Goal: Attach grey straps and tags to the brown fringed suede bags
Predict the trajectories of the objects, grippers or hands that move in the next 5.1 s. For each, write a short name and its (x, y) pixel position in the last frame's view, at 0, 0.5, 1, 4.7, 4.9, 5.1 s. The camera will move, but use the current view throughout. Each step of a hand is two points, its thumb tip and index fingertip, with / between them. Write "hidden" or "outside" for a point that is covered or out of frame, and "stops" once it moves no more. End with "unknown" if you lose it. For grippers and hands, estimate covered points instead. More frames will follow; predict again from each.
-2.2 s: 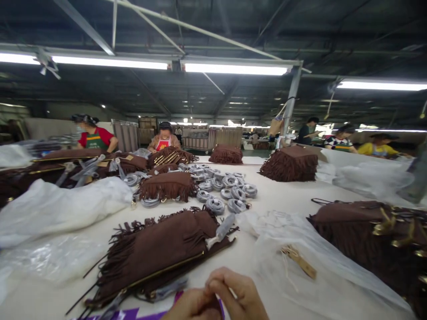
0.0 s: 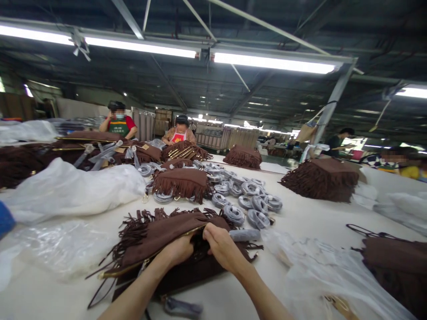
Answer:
brown fringed suede bag: (170, 242) (176, 237) (174, 238) (182, 243) (180, 243) (183, 240)
coiled grey strap: (234, 214) (234, 214) (234, 214) (164, 227) (161, 227) (163, 222)
left hand: (191, 242)/(203, 228) (198, 233)/(200, 239) (194, 238)/(203, 231) (171, 223)/(163, 228) (180, 218)/(176, 215) (173, 219)/(173, 221)
right hand: (207, 231)/(206, 240) (207, 230)/(208, 242) (208, 229)/(208, 240) (196, 249)/(195, 253) (195, 249)/(195, 254) (200, 243)/(199, 246)

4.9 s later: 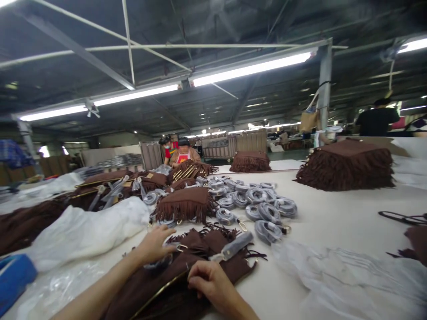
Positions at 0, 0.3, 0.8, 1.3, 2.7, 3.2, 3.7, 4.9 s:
coiled grey strap: (157, 260) (162, 253) (164, 252) (163, 274) (162, 271) (165, 265) (159, 267) (164, 261)
left hand: (174, 247)/(172, 243) (171, 248)/(172, 251) (171, 253)/(172, 261) (172, 258)/(170, 270) (167, 256)/(168, 262) (170, 256)/(169, 265) (176, 263)/(182, 264) (185, 259)/(184, 270)
right hand: (187, 282)/(189, 288) (190, 274)/(192, 278) (189, 264)/(193, 253) (188, 268)/(193, 271) (187, 266)/(190, 263) (186, 263)/(187, 269) (186, 263)/(186, 269) (189, 250)/(192, 255)

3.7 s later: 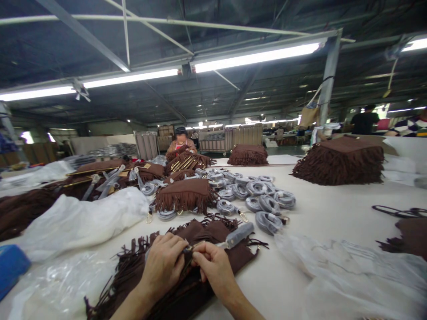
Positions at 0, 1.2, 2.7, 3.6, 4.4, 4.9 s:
coiled grey strap: (163, 255) (168, 250) (168, 252) (200, 262) (211, 318) hidden
left hand: (182, 252)/(187, 253) (192, 248)/(192, 258) (193, 260)/(192, 274) (187, 254)/(198, 242) (164, 258)/(169, 266) (176, 267)/(177, 282)
right hand: (193, 252)/(193, 257) (198, 239)/(199, 244) (198, 256)/(201, 271) (201, 282)/(200, 239) outside/(219, 311) (178, 282)/(171, 267)

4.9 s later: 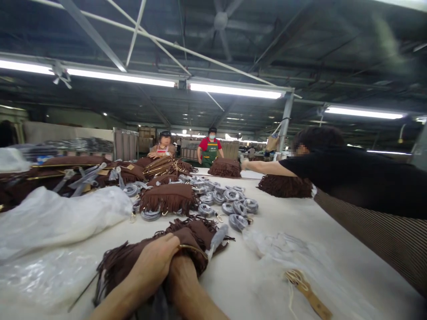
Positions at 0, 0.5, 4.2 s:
clear plastic bag: (300, 271) (300, 271) (274, 291)
left hand: (173, 248)/(173, 260) (159, 273)/(171, 261) (113, 292)/(123, 284)
right hand: (168, 266)/(162, 256) (161, 264)/(154, 253) (245, 254)/(242, 260)

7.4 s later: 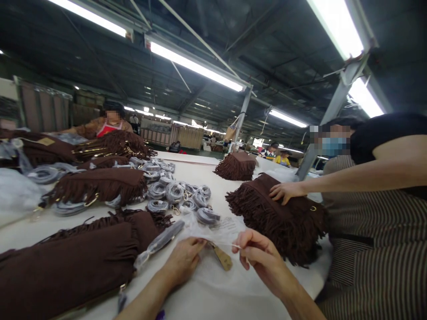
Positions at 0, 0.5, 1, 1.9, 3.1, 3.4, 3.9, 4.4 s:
brown fringed suede bag: (77, 262) (77, 262) (32, 287) (57, 263) (62, 262) (48, 269) (30, 282) (30, 281)
brown paper tag with string: (223, 259) (238, 313) (197, 318) (173, 283) (166, 275) (163, 275) (159, 280) hidden
clear plastic bag: (223, 249) (218, 261) (220, 244) stops
left hand: (197, 257)/(209, 249) (196, 262)/(204, 267) (129, 264)/(139, 266) (134, 254)/(131, 261) (135, 245)/(138, 242) (134, 248)/(137, 244) (133, 251)/(135, 250) (133, 252)/(134, 250)
right hand: (241, 252)/(240, 250) (230, 260)/(233, 259) (166, 271)/(162, 262) (145, 259)/(146, 260) (145, 246)/(150, 244) (143, 247)/(149, 245) (141, 253)/(143, 255) (143, 249)/(142, 254)

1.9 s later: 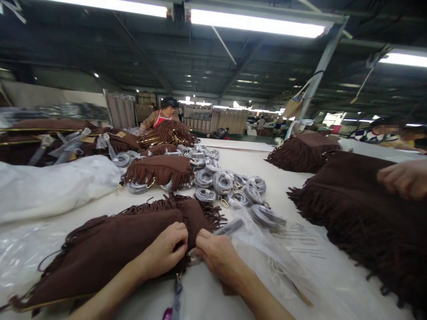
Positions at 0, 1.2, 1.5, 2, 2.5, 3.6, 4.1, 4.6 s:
brown fringed suede bag: (120, 249) (128, 249) (122, 252) (114, 260) (115, 259) (114, 257) (113, 253) (113, 254)
brown paper tag with string: (228, 288) (222, 284) (218, 283) (214, 285) hidden hidden hidden (221, 295)
left hand: (186, 244)/(184, 252) (186, 237)/(188, 233) (185, 239)/(188, 235) (185, 240)/(186, 241) (184, 241)/(185, 241) (184, 244)/(185, 243) (180, 240)/(188, 242) (183, 247)/(190, 248)
right hand: (196, 250)/(197, 251) (196, 241)/(200, 238) (194, 243)/(200, 241) (193, 246)/(194, 248) (194, 242)/(193, 246) (195, 240)/(190, 243) (196, 244)/(190, 248) (197, 240)/(194, 246)

